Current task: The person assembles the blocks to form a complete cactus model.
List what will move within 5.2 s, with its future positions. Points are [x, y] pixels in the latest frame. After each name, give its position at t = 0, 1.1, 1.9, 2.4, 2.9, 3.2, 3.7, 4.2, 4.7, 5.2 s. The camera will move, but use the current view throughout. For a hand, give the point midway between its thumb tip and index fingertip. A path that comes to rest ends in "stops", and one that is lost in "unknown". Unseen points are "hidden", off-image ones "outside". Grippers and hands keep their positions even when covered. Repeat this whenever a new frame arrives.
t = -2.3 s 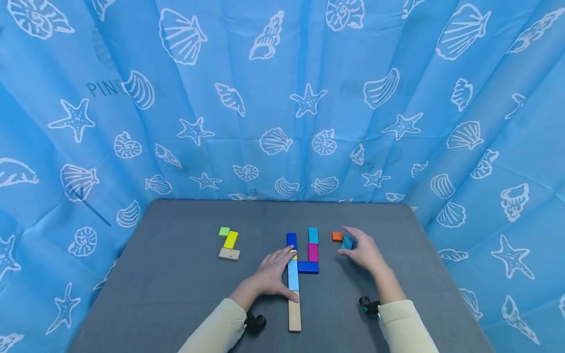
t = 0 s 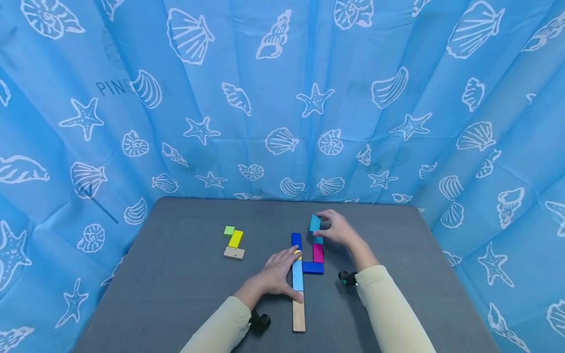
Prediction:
teal rectangular block: [315, 224] [297, 224] stops
right hand: [320, 224] [302, 224] [308, 216] [314, 219] [321, 224] [326, 224] [334, 225] [342, 226] [348, 228] [348, 233]

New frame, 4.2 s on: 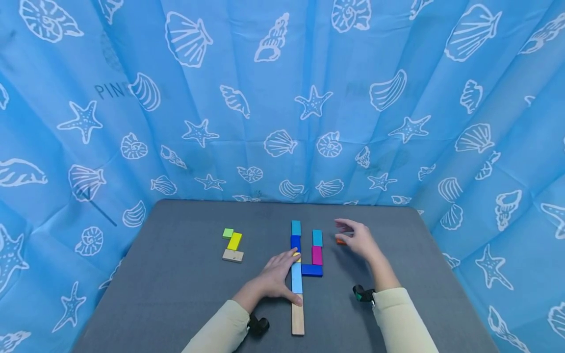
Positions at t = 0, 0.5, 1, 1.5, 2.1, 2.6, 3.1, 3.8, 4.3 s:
small orange block: [340, 241] [340, 241] [340, 241] [341, 238] [340, 238] [337, 231] [326, 221] [307, 214] [297, 214]
right hand: [341, 228] [346, 230] [347, 235] [346, 238] [344, 239] [341, 231] [331, 221] [311, 214] [302, 214]

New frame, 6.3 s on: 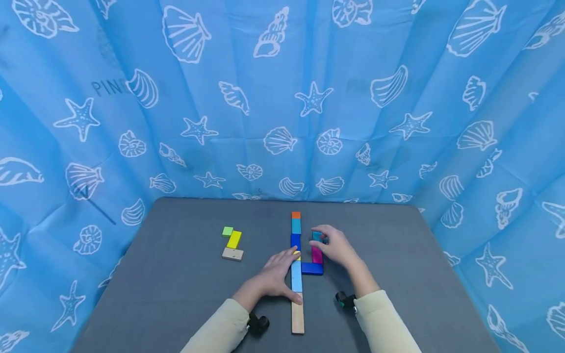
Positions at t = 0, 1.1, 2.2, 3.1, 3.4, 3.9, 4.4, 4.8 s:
short plain wooden block: [233, 254] [238, 255] [245, 253] [276, 249] [280, 246] stops
right hand: [317, 236] [321, 251] stops

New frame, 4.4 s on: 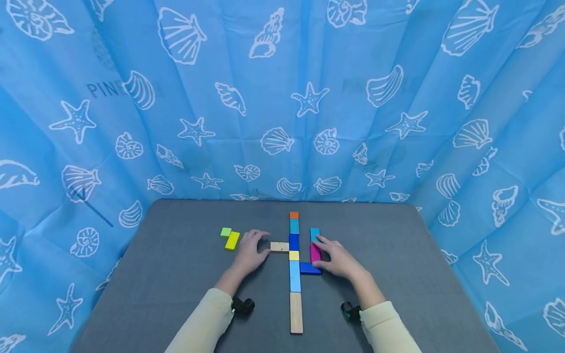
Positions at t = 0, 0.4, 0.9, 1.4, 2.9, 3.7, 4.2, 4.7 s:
yellow rectangular block: [232, 241] [232, 241] [234, 241] [244, 238] [272, 231] stops
left hand: [275, 242] [248, 237] [239, 241] [251, 238] [275, 230] [279, 231] [271, 229] [245, 224]

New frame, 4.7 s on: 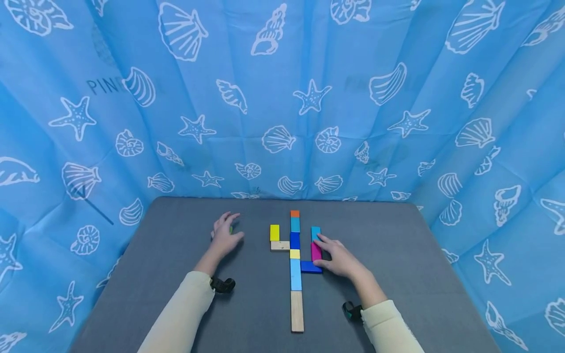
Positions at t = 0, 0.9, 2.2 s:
small light green block: [228, 230] [230, 231] [273, 219]
left hand: [246, 223] [238, 231] [279, 219]

